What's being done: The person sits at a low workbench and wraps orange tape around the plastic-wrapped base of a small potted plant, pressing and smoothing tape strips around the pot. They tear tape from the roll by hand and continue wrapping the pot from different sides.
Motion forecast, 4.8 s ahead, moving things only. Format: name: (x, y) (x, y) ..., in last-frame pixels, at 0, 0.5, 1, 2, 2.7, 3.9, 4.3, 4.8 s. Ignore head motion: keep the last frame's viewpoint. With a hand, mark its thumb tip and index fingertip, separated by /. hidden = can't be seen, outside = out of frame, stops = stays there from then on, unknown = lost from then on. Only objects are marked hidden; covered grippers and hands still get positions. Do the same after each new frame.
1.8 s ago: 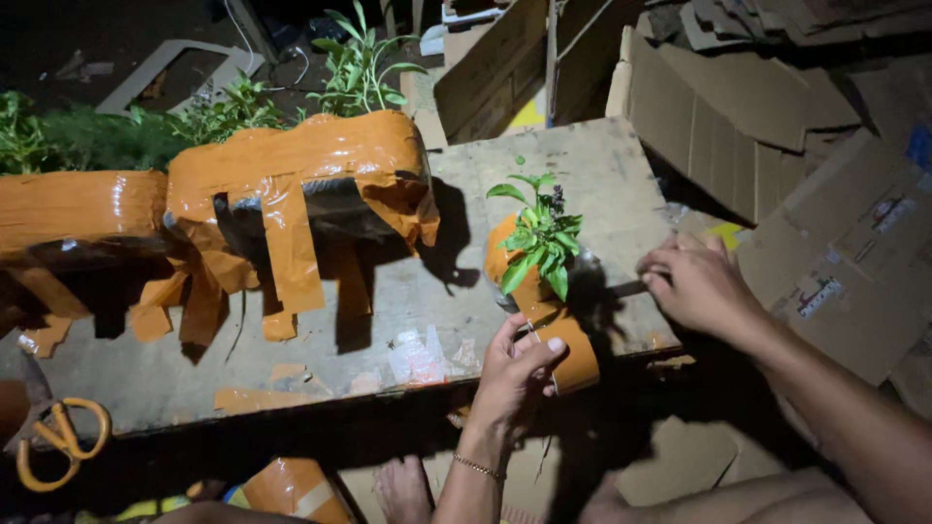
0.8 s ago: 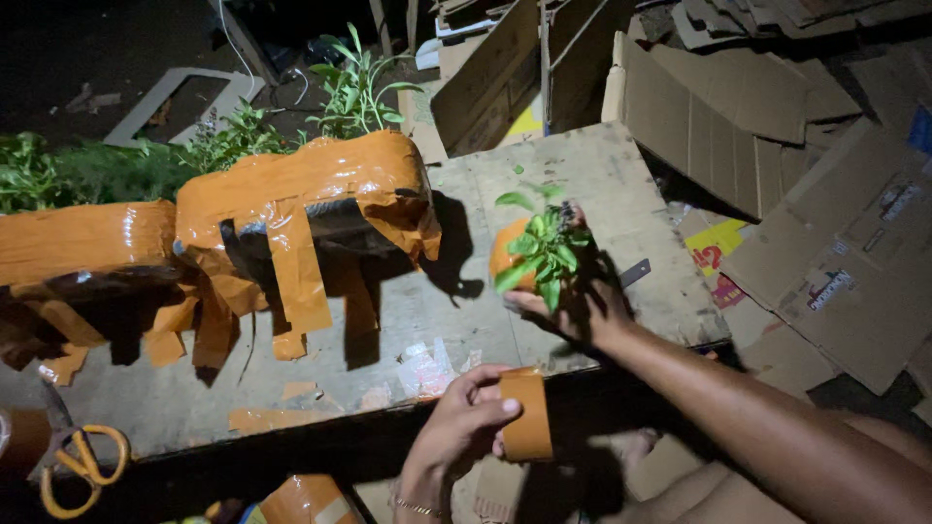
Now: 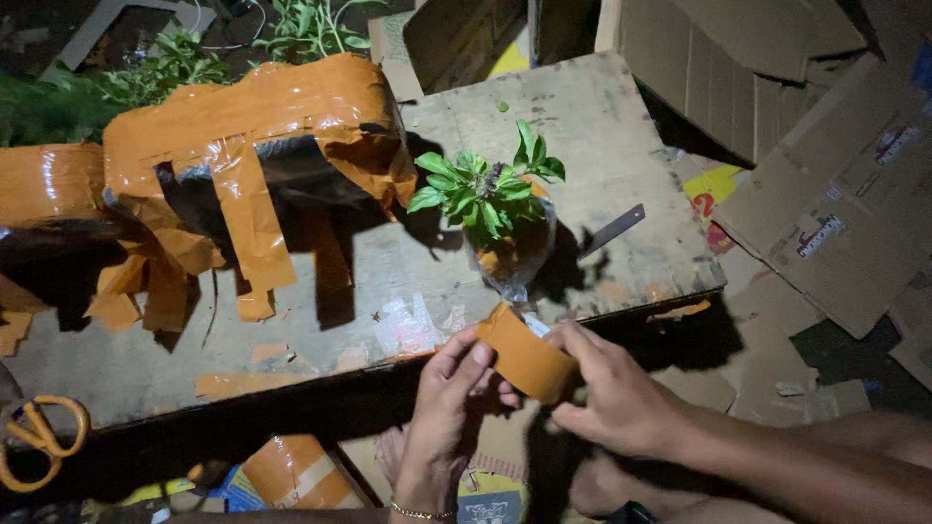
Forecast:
small plant in plastic-wrapped pot: (502, 226) (502, 226) (502, 226) (502, 226) (502, 226) (502, 226) (500, 238) (480, 200)
roll of orange tape: (527, 354) (580, 370) (626, 291) (642, 223) (627, 215) (601, 287) (609, 295) (636, 316)
left hand: (490, 350)/(495, 329) (518, 346)/(526, 349) (522, 308)/(524, 308) (480, 254)/(470, 275) (465, 240)/(457, 265) (457, 249)/(450, 270) (462, 259)/(458, 271) (474, 266)/(464, 288)
right hand: (555, 410)/(542, 342) (607, 410)/(594, 342) (600, 276)/(621, 294) (597, 219)/(632, 228) (582, 208)/(614, 218) (578, 257)/(569, 232) (576, 265)/(551, 212) (590, 285)/(556, 217)

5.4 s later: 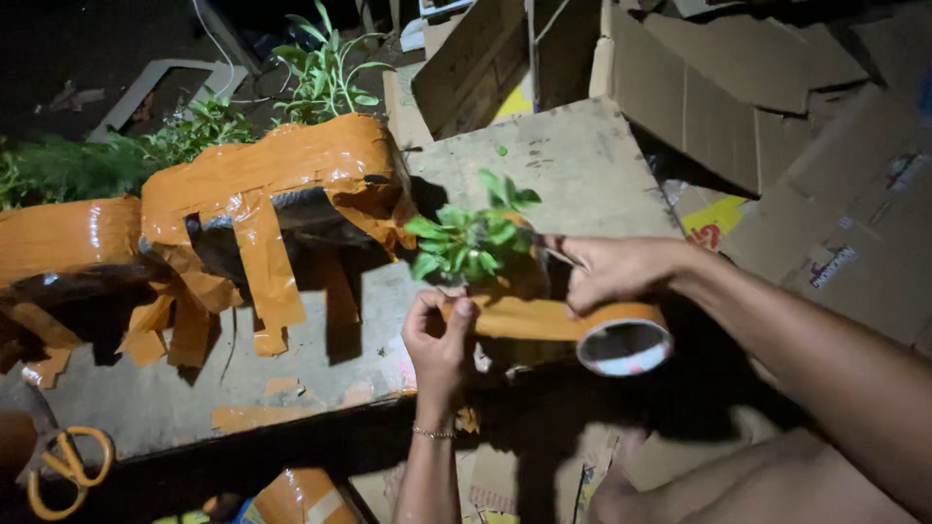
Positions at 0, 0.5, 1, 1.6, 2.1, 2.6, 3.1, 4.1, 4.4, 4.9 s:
small plant in plastic-wrapped pot: (488, 259) (500, 270) (500, 270) (500, 270) (500, 270) (500, 270) (500, 270) (500, 270) (500, 270) (504, 280)
roll of orange tape: (623, 338) (636, 393) (617, 325) (625, 294) (624, 295) (629, 288) (627, 283) (599, 251) (594, 250) (585, 267)
left hand: (463, 298)/(449, 310) (464, 357)/(449, 376) (450, 355)/(441, 375) (477, 324)/(467, 343) (474, 323)/(466, 345) (480, 318)/(470, 339) (476, 311)/(466, 330) (462, 300)/(455, 318) (461, 299)/(454, 317) (448, 281)/(459, 292)
right hand: (573, 311)/(525, 239) (592, 370)/(585, 325) (557, 312)/(573, 274) (564, 277)/(531, 239) (554, 277)/(526, 237) (562, 261)/(548, 244) (559, 259)/(552, 246) (560, 234)/(502, 174) (559, 230)/(495, 171) (577, 240)/(529, 182)

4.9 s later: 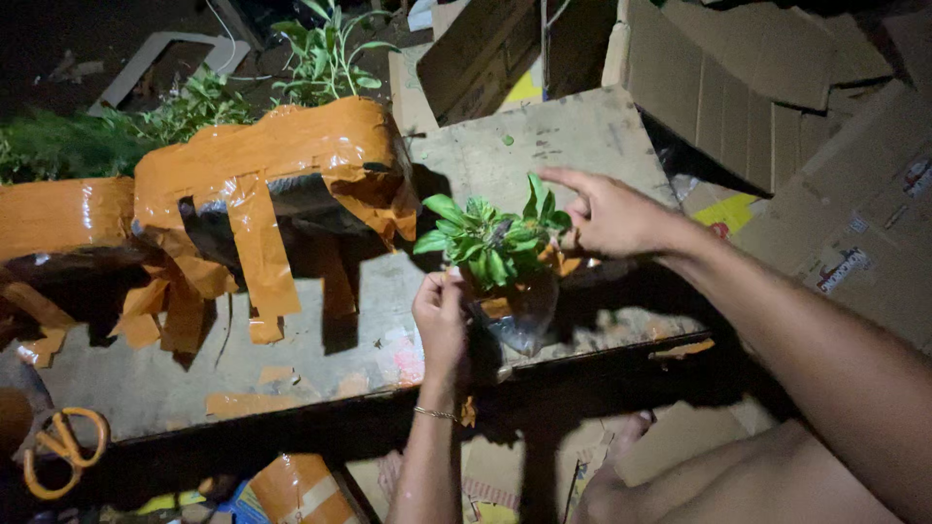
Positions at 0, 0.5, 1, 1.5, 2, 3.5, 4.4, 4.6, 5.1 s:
small plant in plastic-wrapped pot: (507, 274) (509, 271) (517, 249) (511, 250) (516, 252) (516, 252) (519, 247) (522, 248) (528, 248)
roll of orange tape: (590, 262) (586, 300) (545, 328) (535, 352) (550, 354) (560, 360) (556, 355) (533, 373) (406, 415)
dark cutter blade: hidden (632, 251) (632, 251) (632, 251) (632, 251) (542, 299) (659, 268) stops
left hand: (449, 271)/(460, 283) (458, 252)/(450, 233) (504, 282)/(487, 217) (529, 296)/(496, 235) (535, 348)/(505, 324) (551, 341)/(538, 316) (553, 337)/(537, 313) (540, 347)/(537, 326) (418, 404)/(421, 363)
right hand: (583, 234)/(536, 173) (569, 282)/(566, 219) (552, 340)/(571, 288) (524, 357)/(518, 364) (588, 318)/(604, 286) (585, 316)/(551, 293) (511, 300)/(539, 266) (509, 299)/(533, 264) (533, 297)/(538, 236)

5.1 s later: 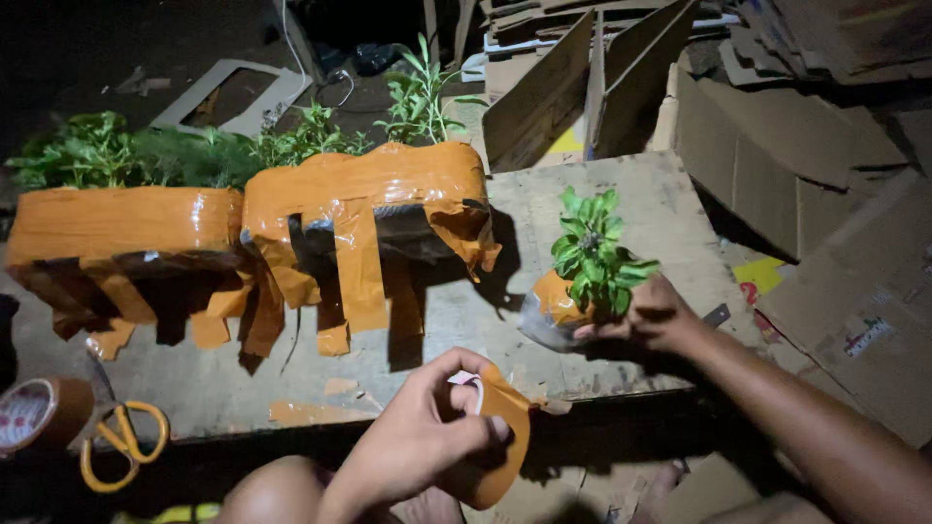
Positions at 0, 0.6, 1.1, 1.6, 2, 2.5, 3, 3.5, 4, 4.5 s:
small plant in plastic-wrapped pot: (578, 291) (600, 293) (614, 287) (680, 281) (627, 299) (588, 292) (577, 292) (591, 290) (590, 303) (588, 304)
roll of orange tape: (488, 437) (506, 433) (487, 425) (474, 399) (488, 379) (469, 336) (435, 339) (449, 353) stops
left hand: (492, 428)/(492, 389) (517, 434)/(513, 395) (503, 415)/(502, 375) (483, 387)/(484, 356) (496, 366)/(498, 336) (489, 350)/(500, 319) (450, 357)/(467, 310) (540, 296)/(530, 252) (557, 303)/(544, 275) (551, 304)/(544, 276)
right hand: (581, 337)/(590, 281) (561, 303)/(619, 289) (586, 309)/(643, 266) (730, 256)/(670, 247) (596, 292)/(679, 240) (592, 273)/(620, 252) (595, 283)/(610, 249) (644, 273)/(648, 229) (636, 302)/(624, 271) (634, 301)/(620, 270)

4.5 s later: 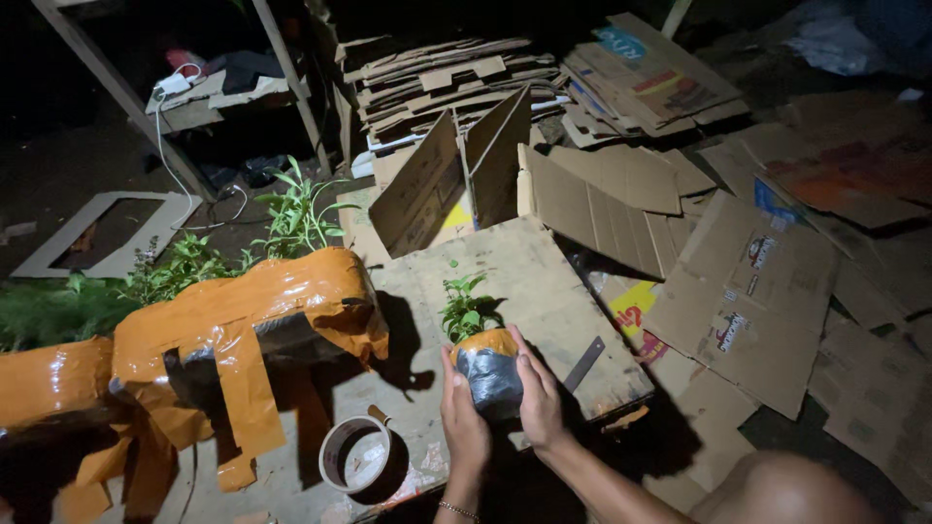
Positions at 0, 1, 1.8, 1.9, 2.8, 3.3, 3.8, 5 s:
small plant in plastic-wrapped pot: (488, 367) (485, 362) (477, 364) (477, 364) (492, 372) (477, 384) stops
roll of orange tape: (357, 456) (357, 456) (356, 427) (375, 425) (375, 429) (411, 418) (503, 429) (525, 484)
left hand: (455, 375)/(448, 349) (444, 372)/(442, 347) (384, 413)/(359, 395) (412, 422)/(373, 395) (341, 408)/(371, 383) (407, 389)/(410, 371) (479, 390)/(478, 379) (462, 347)/(462, 336)
right hand: (525, 355)/(510, 328) (524, 348)/(505, 330) (507, 353)/(521, 309) (492, 370)/(512, 317) (465, 405)/(560, 376) (476, 459)/(569, 411) (542, 464)/(533, 415) (524, 465)/(507, 449)

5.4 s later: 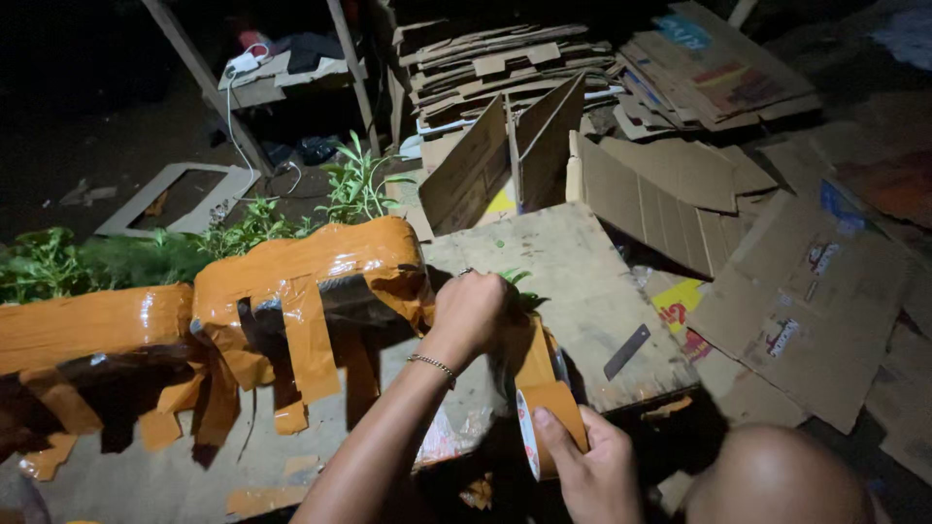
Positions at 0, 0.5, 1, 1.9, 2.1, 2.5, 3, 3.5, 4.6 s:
roll of orange tape: (550, 428) (550, 430) (549, 433) (551, 491) (563, 523) (561, 523) outside outside outside
dark cutter blade: (626, 351) (626, 351) (626, 351) (626, 351) (626, 351) (626, 351) (626, 351) (626, 351) (571, 476)
left hand: (511, 320)/(499, 311) (518, 326)/(499, 309) (551, 334)/(547, 335) (560, 368)/(556, 325) (562, 365)/(561, 331) (501, 401)/(490, 379) (556, 502)/(559, 487) outside/(564, 499) outside/(585, 498)
right hand: (544, 416)/(534, 418) (540, 426)/(533, 429) (539, 434)/(534, 426) (542, 518)/(540, 470) (552, 512)/(543, 497) (564, 520)/(561, 497) (615, 418)/(602, 382) (610, 337)/(582, 315) (638, 497)/(595, 459)

